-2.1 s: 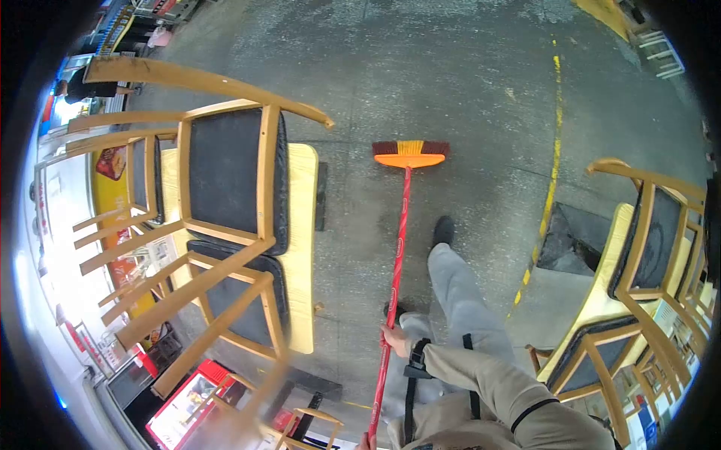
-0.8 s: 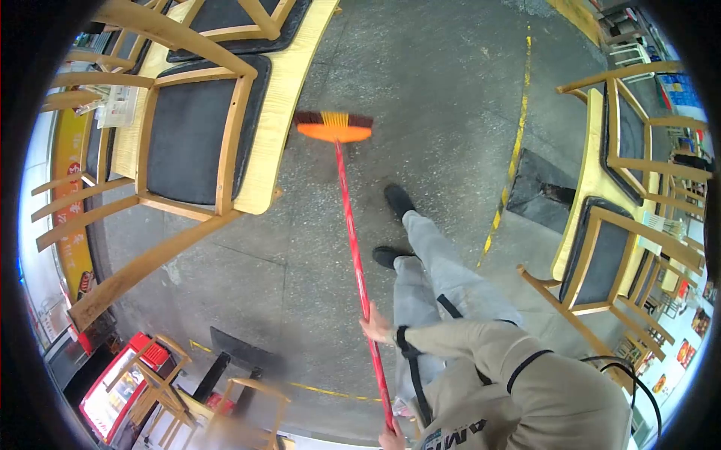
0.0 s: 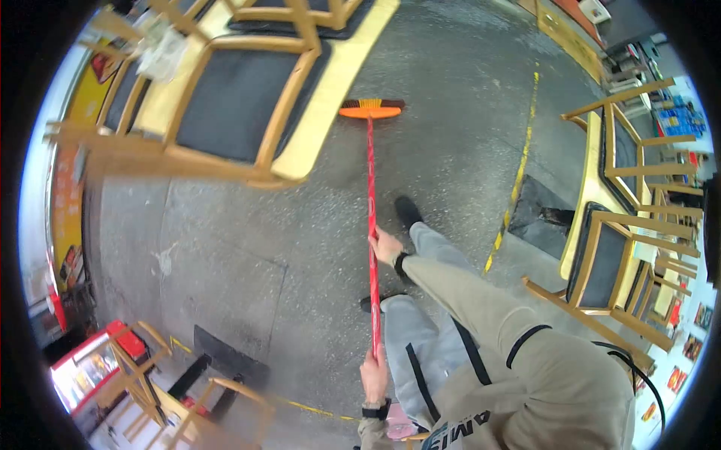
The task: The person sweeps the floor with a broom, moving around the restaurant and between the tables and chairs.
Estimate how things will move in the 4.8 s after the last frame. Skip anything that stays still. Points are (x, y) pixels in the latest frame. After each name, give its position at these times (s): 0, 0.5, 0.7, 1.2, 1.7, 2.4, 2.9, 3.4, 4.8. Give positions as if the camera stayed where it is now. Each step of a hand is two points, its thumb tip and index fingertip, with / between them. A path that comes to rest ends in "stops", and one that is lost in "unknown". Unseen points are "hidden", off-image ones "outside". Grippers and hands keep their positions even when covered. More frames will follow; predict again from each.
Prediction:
red-handled broom with orange head: (372, 219) (315, 364) (295, 356) (198, 225) (298, 242) (194, 225) (169, 232) (338, 296) (269, 300)
left hand: (379, 347)/(378, 354) outside (360, 449)/(368, 449) (234, 304)/(240, 300) (297, 302)/(299, 297) (213, 258)/(213, 258) (189, 240)/(188, 231) (393, 372)/(384, 361) (313, 351)/(310, 333)
right hand: (369, 237)/(372, 227) (338, 395)/(344, 393) (310, 380)/(315, 378) (223, 252)/(229, 245) (378, 321)/(386, 320) (238, 308)/(248, 314) (194, 273)/(198, 276) (421, 410)/(428, 419) (353, 378)/(366, 383)

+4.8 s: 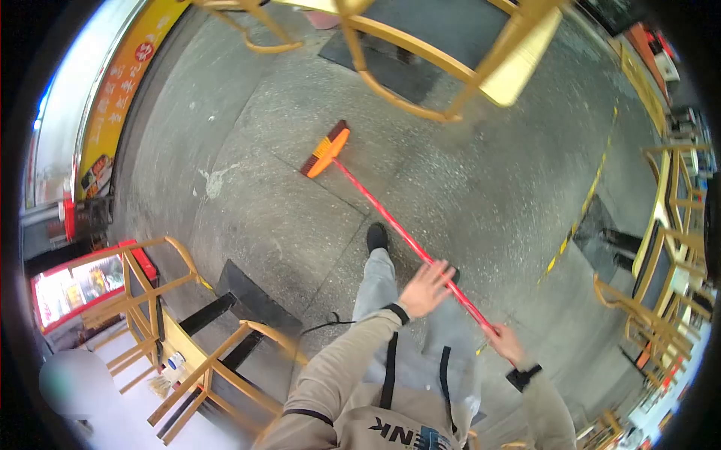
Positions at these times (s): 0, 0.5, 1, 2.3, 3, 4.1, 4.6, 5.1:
red-handled broom with orange head: (397, 228) (516, 311) (537, 225) (415, 338) (512, 309) (380, 341) (469, 313) (445, 321)
left hand: (448, 293)/(452, 270) (542, 390)/(531, 384) (520, 289)/(509, 279) outside (448, 372)/(439, 369) (368, 435)/(367, 436) (478, 392)/(474, 384) (464, 392)/(452, 389)
right hand: (483, 329)/(487, 338) (539, 433)/(536, 435) (533, 297)/(520, 306) (394, 373)/(397, 373) (498, 299)/(507, 296) (367, 367)/(378, 355) (492, 394)/(488, 392) outside

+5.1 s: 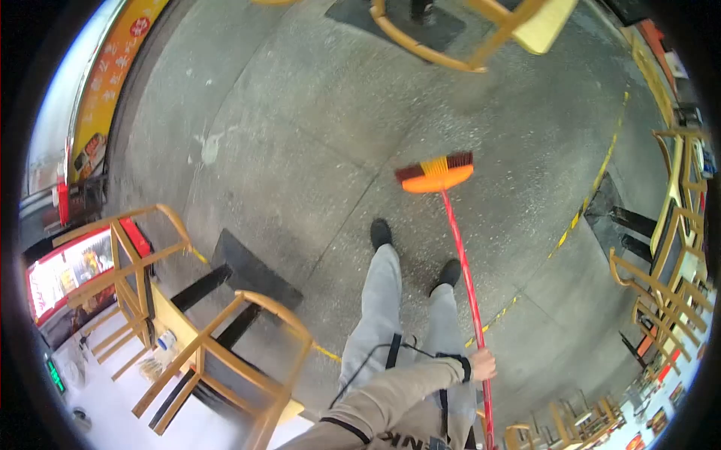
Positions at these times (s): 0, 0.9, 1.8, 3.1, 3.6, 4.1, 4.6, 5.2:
red-handled broom with orange head: (469, 287) (326, 209) (422, 272) (470, 314) (413, 293) (268, 283) (414, 340) (466, 401)
left hand: (490, 368)/(477, 364) (355, 232)/(344, 213) (481, 337)/(477, 336) (521, 379)/(516, 374) (466, 348)/(464, 348) (290, 284)/(290, 281) (477, 378)/(475, 377) (489, 426)/(482, 421)
right hand: (486, 447)/(489, 443) (388, 277)/(389, 276) (512, 381)/(519, 385) (541, 410)/(542, 412) (490, 394)/(493, 402) (320, 324)/(332, 326) (501, 412)/(508, 415) outside

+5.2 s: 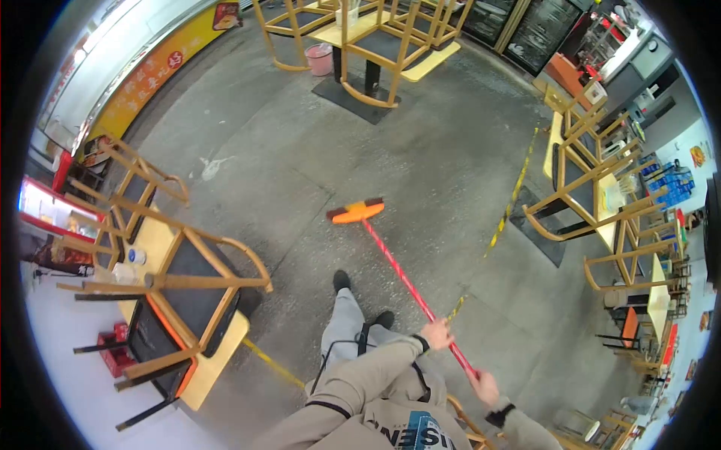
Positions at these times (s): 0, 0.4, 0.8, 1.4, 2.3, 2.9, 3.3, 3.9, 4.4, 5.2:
red-handled broom with orange head: (410, 286) (348, 289) (282, 341) (258, 414) (302, 337) (248, 433) (256, 399) (308, 375) (230, 445) (249, 405)
left hand: (453, 338)/(443, 339) (370, 331)/(362, 312) (279, 392)/(283, 389) outside (273, 405)/(267, 404) outside outside (266, 426)/(262, 425) outside (223, 445)/(223, 442)
right hand: (468, 371)/(472, 378) (365, 350)/(362, 356) (299, 377)/(300, 382) (256, 411)/(259, 415) (299, 338)/(301, 339) (241, 446)/(245, 449) (248, 411)/(250, 411) (309, 370)/(313, 370) outside (241, 410)/(250, 403)

